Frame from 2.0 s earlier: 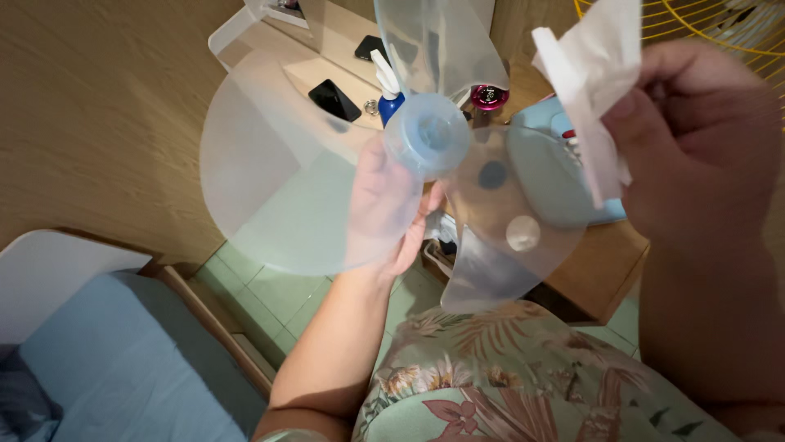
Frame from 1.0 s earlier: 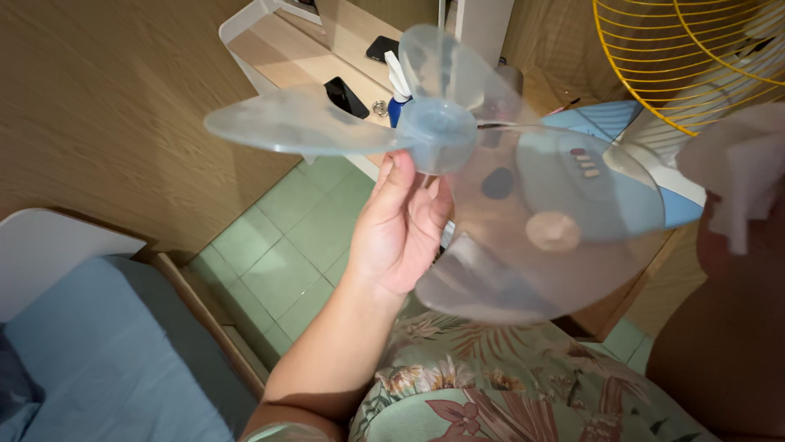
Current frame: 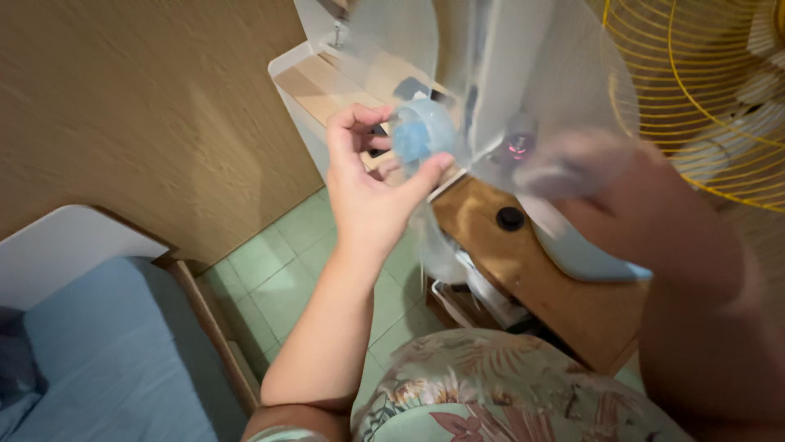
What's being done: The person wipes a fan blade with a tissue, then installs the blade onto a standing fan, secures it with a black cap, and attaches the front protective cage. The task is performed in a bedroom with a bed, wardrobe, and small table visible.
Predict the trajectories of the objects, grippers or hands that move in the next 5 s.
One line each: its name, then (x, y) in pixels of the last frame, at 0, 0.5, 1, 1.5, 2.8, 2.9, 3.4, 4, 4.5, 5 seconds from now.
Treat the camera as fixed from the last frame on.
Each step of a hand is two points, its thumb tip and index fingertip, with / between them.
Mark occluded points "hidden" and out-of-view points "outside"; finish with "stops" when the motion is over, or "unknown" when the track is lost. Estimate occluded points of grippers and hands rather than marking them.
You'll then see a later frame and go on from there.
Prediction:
translucent fan blade: (424, 135) (428, 147) (442, 153) (451, 114) (453, 182) (459, 183) (461, 186) (457, 193) (446, 186) (455, 185)
white tissue: (548, 190) (606, 240) (516, 182) (510, 144) (560, 193) (556, 186) (558, 218) (484, 241) (533, 203) (532, 204)
left hand: (444, 156)/(379, 113) (444, 183)/(412, 114) (447, 192)/(421, 128) (488, 244)/(480, 191) (429, 219)/(421, 123) (439, 220)/(428, 123) (435, 228)/(430, 121) (449, 244)/(418, 148) (442, 237)/(436, 146) (474, 233)/(452, 153)
right hand: (548, 198)/(532, 184) (571, 240)/(579, 237) (474, 167)/(483, 129) (480, 120)/(486, 89) (561, 185)/(590, 159) (551, 193)/(572, 168) (540, 222)/(551, 202) (463, 239)/(489, 217) (505, 194)/(523, 190) (519, 193)/(536, 184)

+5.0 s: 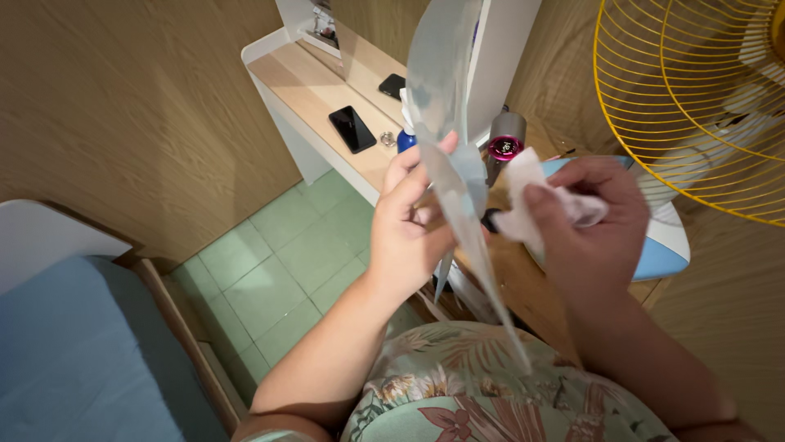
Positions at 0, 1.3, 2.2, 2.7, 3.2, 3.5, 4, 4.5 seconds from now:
translucent fan blade: (459, 184) (494, 201) (497, 207) (494, 205) (496, 208) (499, 210) (488, 200) (476, 198)
white tissue: (537, 204) (522, 237) (535, 255) (543, 252) (538, 254) (535, 253) (553, 245) (556, 254)
left hand: (477, 233)/(456, 151) (506, 239)/(495, 157) (503, 243)/(492, 169) (495, 243)/(493, 168) (495, 246)/(496, 173) (500, 250)/(496, 178) (497, 235)/(474, 163) (467, 226)/(467, 164)
right hand: (524, 192)/(541, 183) (530, 239)/(538, 204) (542, 257)/(511, 218) (556, 240)/(520, 219) (546, 231)/(542, 198) (536, 256)/(522, 227) (540, 250)/(537, 238) (582, 247)/(544, 222)

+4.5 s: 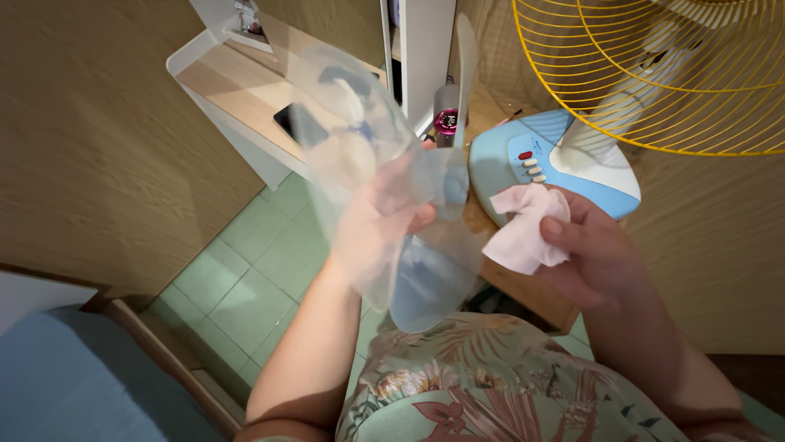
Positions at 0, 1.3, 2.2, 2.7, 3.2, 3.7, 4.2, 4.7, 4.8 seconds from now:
translucent fan blade: (439, 183) (433, 176) (414, 168) (427, 174) (426, 183) (426, 192) (403, 177) (412, 186) (413, 187)
white tissue: (525, 228) (460, 226) (502, 220) (465, 198) (452, 220) (448, 211) (454, 240) (495, 180) (488, 186)
left hand: (432, 213)/(426, 149) (421, 214)/(421, 145) (384, 191)/(404, 124) (409, 198)/(419, 135) (414, 205)/(414, 151) (403, 208)/(412, 166) (373, 190)/(391, 148) (378, 201)/(410, 154) (380, 200)/(411, 155)
right hand: (549, 219)/(511, 197) (448, 231)/(444, 215) (505, 233)/(514, 218) (471, 213)/(452, 191) (457, 229)/(437, 208) (461, 237)/(439, 218) (463, 239)/(448, 228) (493, 194)/(506, 169) (484, 195)/(488, 171)

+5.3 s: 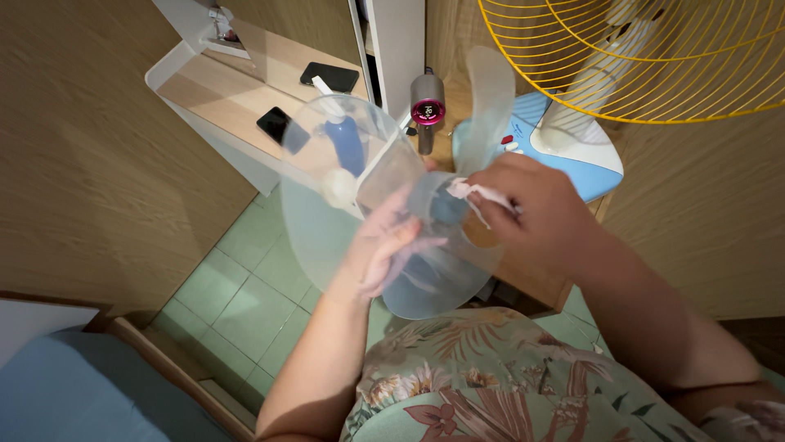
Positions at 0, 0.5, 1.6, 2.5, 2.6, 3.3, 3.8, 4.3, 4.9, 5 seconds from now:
translucent fan blade: (439, 204) (444, 211) (444, 214) (432, 231) (432, 228) (451, 214) (444, 185) (512, 184) outside outside
white tissue: (478, 196) (492, 194) (484, 187) (473, 227) (471, 221) (504, 202) (542, 188) (708, 284) outside outside
left hand: (416, 221)/(424, 171) (430, 248)/(445, 191) (425, 241)/(447, 204) (407, 241)/(427, 192) (405, 240)/(425, 192) (429, 228)/(439, 174) (417, 214)/(415, 144) (492, 189)/(501, 136) (774, 291)/outside outside
right hand: (471, 203)/(466, 180) (481, 200)/(501, 186) (487, 234)/(468, 205) (477, 250)/(463, 224) (475, 245)/(466, 217) (511, 228)/(515, 193) (511, 207)/(530, 189) (700, 303)/(752, 264) outside outside

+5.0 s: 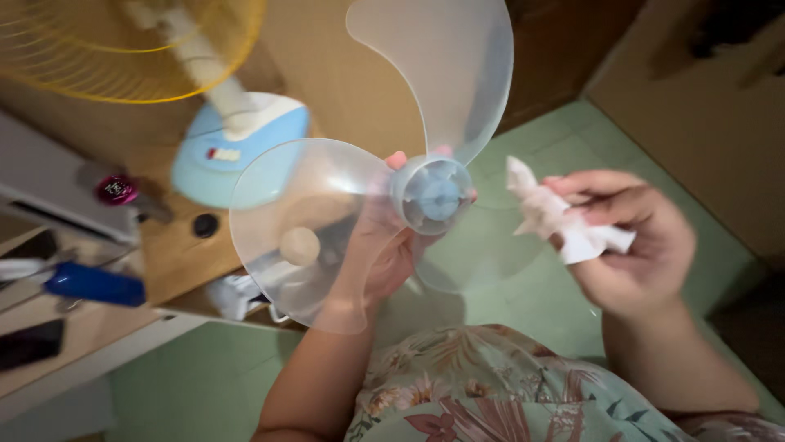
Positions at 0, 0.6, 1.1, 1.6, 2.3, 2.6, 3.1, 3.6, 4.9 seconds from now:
translucent fan blade: (432, 194) (555, 196) (617, 206) (672, 220) outside outside hidden hidden hidden
white tissue: (562, 221) (589, 232) (738, 260) (759, 249) outside outside hidden hidden hidden
left hand: (387, 175)/(433, 161) (527, 206)/(566, 169) (580, 204)/(634, 149) (635, 202)/(718, 169) outside outside unknown
right hand: (563, 235)/(594, 219) (606, 244)/(598, 208) (746, 262)/(760, 255) (780, 259)/outside outside outside unknown

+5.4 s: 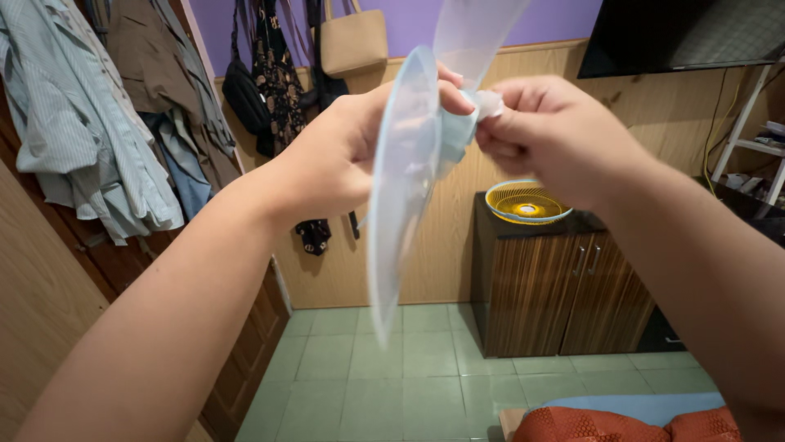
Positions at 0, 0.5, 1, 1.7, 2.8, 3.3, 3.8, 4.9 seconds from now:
translucent fan blade: (448, 123) (426, 128) (434, 138) (422, 144) (408, 163) (362, 240) (387, 283) (389, 294)
white tissue: (488, 104) (469, 110) (478, 111) (456, 141) (450, 158) (472, 205) (469, 301) (519, 210)
left hand: (428, 188)/(470, 112) (407, 137)/(437, 75) (420, 185)/(459, 126) (388, 177)/(433, 176) (375, 207)/(408, 196) (351, 273)/(351, 256) (356, 297)/(361, 250) (373, 312)/(370, 260)
right hand: (475, 133)/(475, 131) (497, 121)/(471, 100) (468, 129)/(469, 139) (466, 165)/(468, 133) (446, 175)/(447, 154) (491, 215)/(495, 198) (486, 293)/(491, 286) (458, 252)/(481, 250)

